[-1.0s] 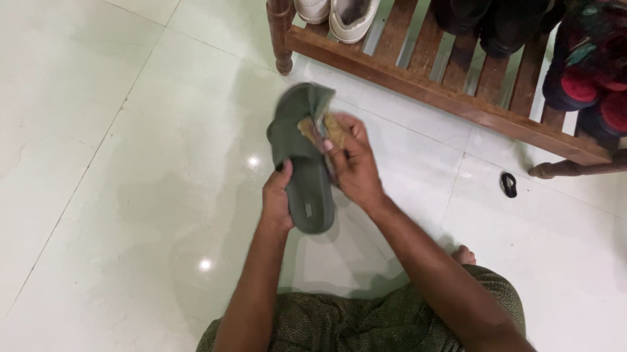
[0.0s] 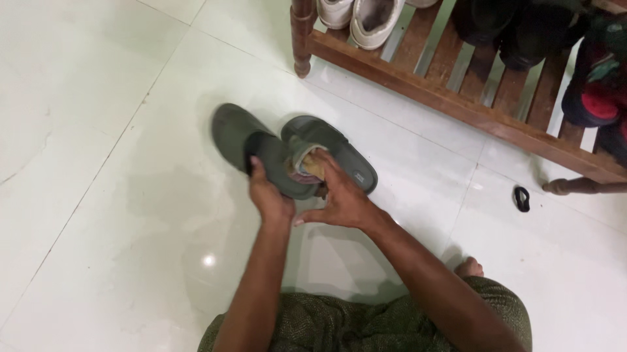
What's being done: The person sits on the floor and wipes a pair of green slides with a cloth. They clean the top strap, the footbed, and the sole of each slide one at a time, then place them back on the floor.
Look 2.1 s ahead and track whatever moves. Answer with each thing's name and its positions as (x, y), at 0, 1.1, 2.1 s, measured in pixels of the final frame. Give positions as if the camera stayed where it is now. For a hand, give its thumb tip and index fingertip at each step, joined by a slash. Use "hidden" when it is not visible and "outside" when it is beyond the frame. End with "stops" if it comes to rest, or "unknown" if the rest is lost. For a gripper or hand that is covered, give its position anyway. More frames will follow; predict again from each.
green slide sandal: (263, 152) (300, 123) (312, 155)
multicolored cleaning cloth: (305, 161) (308, 164) (334, 127)
left hand: (252, 158)/(268, 146) (286, 163)/(283, 145) (287, 171)/(284, 143)
right hand: (306, 207)/(310, 160) (321, 183)/(312, 168) (344, 162)/(332, 144)

